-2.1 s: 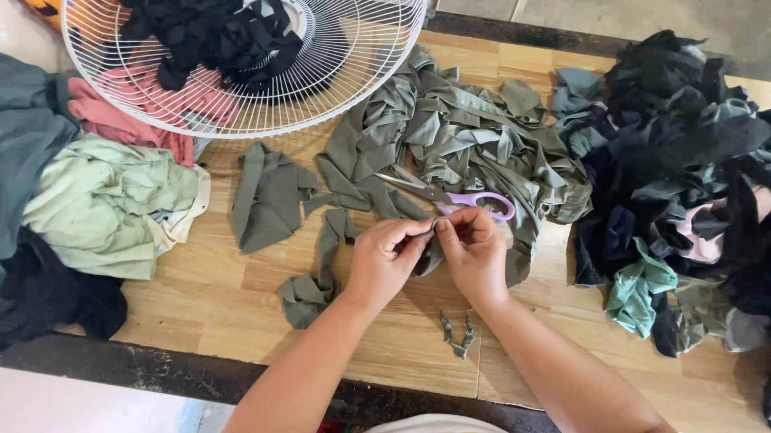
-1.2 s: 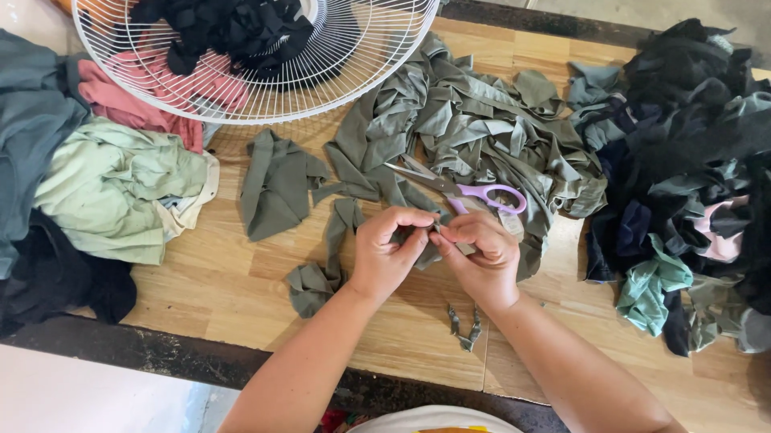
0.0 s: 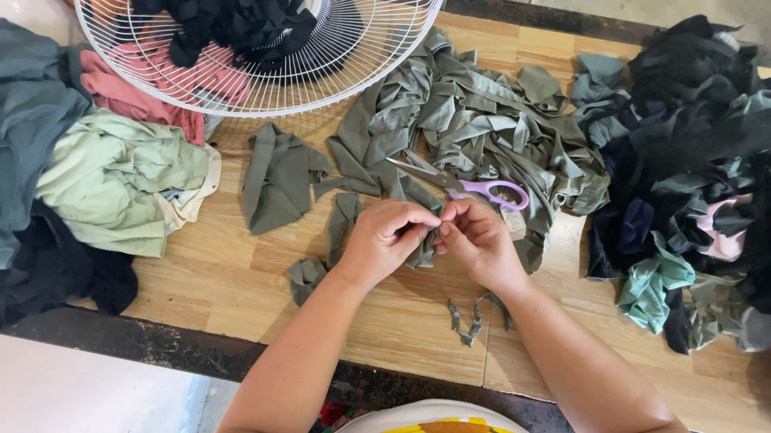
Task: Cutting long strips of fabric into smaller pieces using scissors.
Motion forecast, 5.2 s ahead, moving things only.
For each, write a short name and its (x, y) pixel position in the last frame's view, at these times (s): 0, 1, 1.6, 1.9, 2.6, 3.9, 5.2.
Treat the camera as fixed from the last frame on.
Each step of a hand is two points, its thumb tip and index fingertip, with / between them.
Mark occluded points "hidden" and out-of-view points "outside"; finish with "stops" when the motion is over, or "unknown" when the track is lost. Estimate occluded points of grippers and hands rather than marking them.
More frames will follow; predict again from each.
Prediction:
olive fabric strip: (425, 243) (428, 242) (431, 227) (431, 225) (432, 227) (443, 233) (436, 232)
left hand: (430, 227)/(428, 221) (431, 223)/(426, 216) (425, 210)/(422, 208) (419, 204)/(416, 206) (431, 217)/(432, 213) (442, 223)/(441, 214) (433, 228)/(433, 221)
right hand: (445, 227)/(444, 218) (443, 220)/(442, 216) (443, 213)/(441, 200) (452, 208)/(454, 200) (439, 216)/(444, 190) (457, 224)/(460, 222) (470, 210)/(462, 210)

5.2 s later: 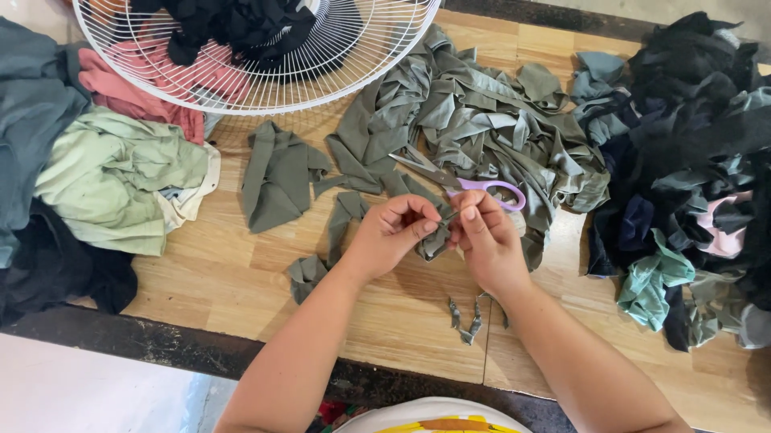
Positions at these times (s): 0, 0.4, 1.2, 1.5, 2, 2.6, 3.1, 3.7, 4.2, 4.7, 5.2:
olive fabric strip: (436, 231) (433, 232) (409, 230) (393, 169) (417, 224) (416, 207) (429, 201) (440, 207) (435, 202) (401, 226) (435, 217)
left hand: (432, 226)/(433, 220) (428, 220)/(425, 214) (400, 198)/(400, 198) (345, 161)/(346, 160) (419, 213)/(417, 209) (409, 200)/(407, 199) (402, 204)/(403, 183) (427, 217)/(429, 216) (408, 205)/(405, 196) (393, 178)/(386, 185) (441, 222)/(444, 200)
right hand: (469, 208)/(462, 208) (448, 218)/(448, 210) (430, 232)/(418, 225) (536, 190)/(536, 191) (438, 224)/(437, 216) (473, 208)/(482, 168) (526, 181)/(518, 186) (473, 198)/(467, 207) (476, 210)/(499, 172) (408, 271)/(438, 279) (437, 234)/(440, 246)

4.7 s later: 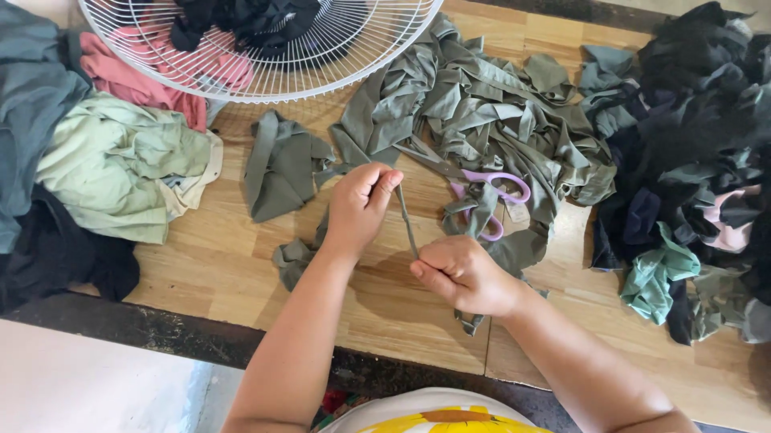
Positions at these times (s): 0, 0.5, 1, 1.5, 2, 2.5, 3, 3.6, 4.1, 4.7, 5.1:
olive fabric strip: (406, 223) (440, 214) (444, 215) (440, 187) (285, 208) (243, 215) (256, 102) (234, 244) stops
olive fabric strip: (282, 166) (282, 166) (282, 166) (282, 166) (282, 166) (282, 166) (290, 183) (393, 210) (438, 228) (407, 202) (432, 219)
left hand: (398, 174)/(391, 180) (447, 219)/(450, 197) (432, 220)/(430, 209) (437, 121)/(463, 77) (224, 2)/outside (119, 47)/(82, 42) (273, 98)/(265, 89) (361, 186)/(353, 177) (409, 171)/(424, 152) (358, 190)/(348, 168) (450, 226)/(449, 197)
right hand: (412, 267)/(442, 276) (442, 231)/(444, 243) (458, 218)/(453, 237) (385, 269)/(375, 249) (365, 332)/(334, 296) (307, 223)/(316, 202) (335, 182)/(317, 158) (462, 203)/(447, 188) (435, 255)/(424, 207) (504, 194)/(487, 176) (480, 205)/(467, 185)

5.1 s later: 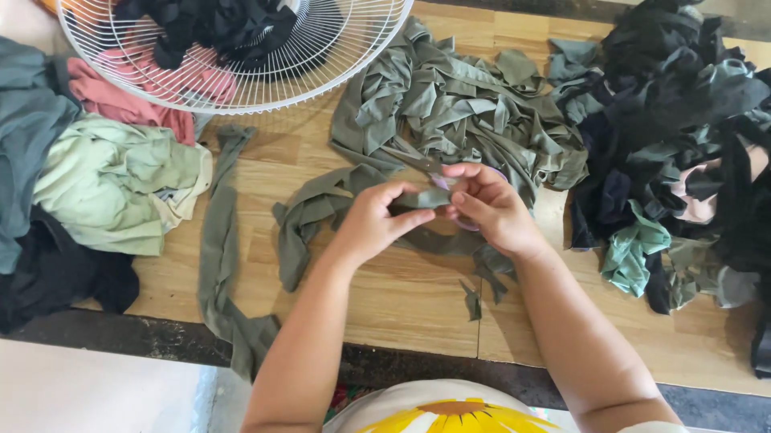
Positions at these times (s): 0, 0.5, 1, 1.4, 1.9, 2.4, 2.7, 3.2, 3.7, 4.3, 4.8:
purple-handled scissors: (438, 171) (438, 171) (438, 171) (438, 171) (438, 171) (438, 171) (445, 165) (453, 180) (463, 181) (439, 201) (435, 198)
olive fabric strip: (404, 202) (402, 195) (358, 192) (356, 189) (354, 189) (350, 187) (342, 189) (331, 193) (326, 194) stops
left hand: (432, 214)/(430, 185) (416, 187)/(414, 187) (442, 208)/(434, 196) (436, 200)/(417, 178) (435, 202)/(421, 173) (425, 194)/(405, 165) (415, 181)/(393, 163) (399, 173)/(374, 163) (383, 167)/(362, 164) (396, 175)/(376, 165) (389, 172)/(366, 166)
right hand: (461, 192)/(447, 174) (460, 184)/(453, 163) (453, 195)/(448, 187) (454, 193)/(452, 187) (450, 199)/(452, 189) (451, 186)/(445, 173) (468, 207)/(480, 188) (476, 219)/(488, 200) (467, 243)/(483, 213) (463, 255)/(459, 223) (453, 250)/(469, 213)

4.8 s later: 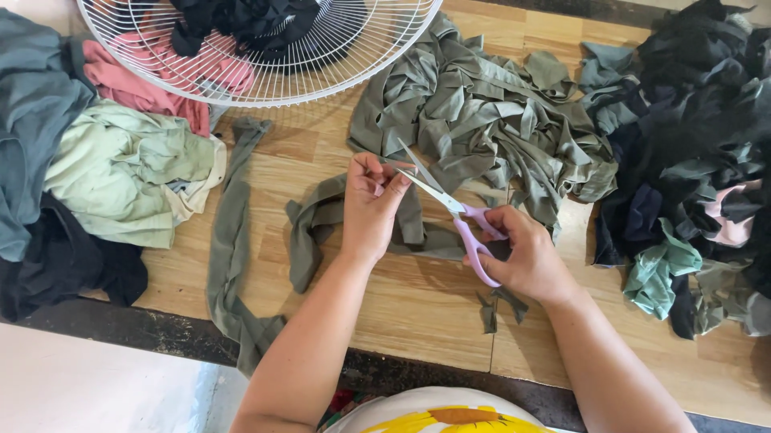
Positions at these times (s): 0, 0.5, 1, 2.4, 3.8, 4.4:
purple-handled scissors: (455, 207) (456, 205) (456, 205) (535, 161) (552, 162) (545, 162)
olive fabric strip: (339, 196) (341, 194) (341, 194) (368, 196) (383, 198) (383, 200)
left hand: (404, 175)/(381, 169) (408, 178)/(382, 173) (408, 178)/(382, 176) (445, 205)/(441, 191) (460, 214)/(463, 185) (474, 234)/(480, 190)
right hand: (466, 258)/(484, 221) (476, 241)/(481, 226) (475, 238)/(480, 229) (491, 214)/(500, 188) (497, 220)/(508, 195) (492, 219)/(503, 197)

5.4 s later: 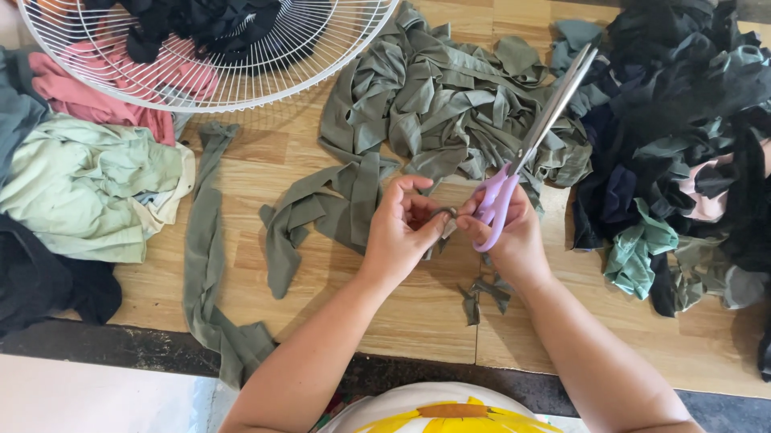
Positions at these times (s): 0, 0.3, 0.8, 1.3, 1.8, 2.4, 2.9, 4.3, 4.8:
purple-handled scissors: (516, 165) (505, 173) (431, 198) (431, 200) (432, 203) (446, 181) (487, 149) stops
olive fabric strip: (357, 198) (356, 199) (388, 222) (391, 224) (393, 225) (394, 223) (325, 207) (375, 231) (351, 205)
left hand: (449, 220)/(432, 185) (447, 216)/(425, 181) (380, 177)/(359, 170) (389, 181)/(355, 171) (389, 181)/(361, 175) (390, 180)/(360, 176) (392, 182)/(366, 178) (377, 179)/(368, 180) (434, 215)/(423, 201)
right hand: (463, 220)/(480, 194) (458, 223)/(480, 201) (436, 248)/(459, 208) (435, 243)/(458, 212) (436, 239)/(460, 216) (450, 217)/(471, 205) (519, 183)/(529, 172) (465, 215)/(460, 212) (462, 223)/(459, 215)

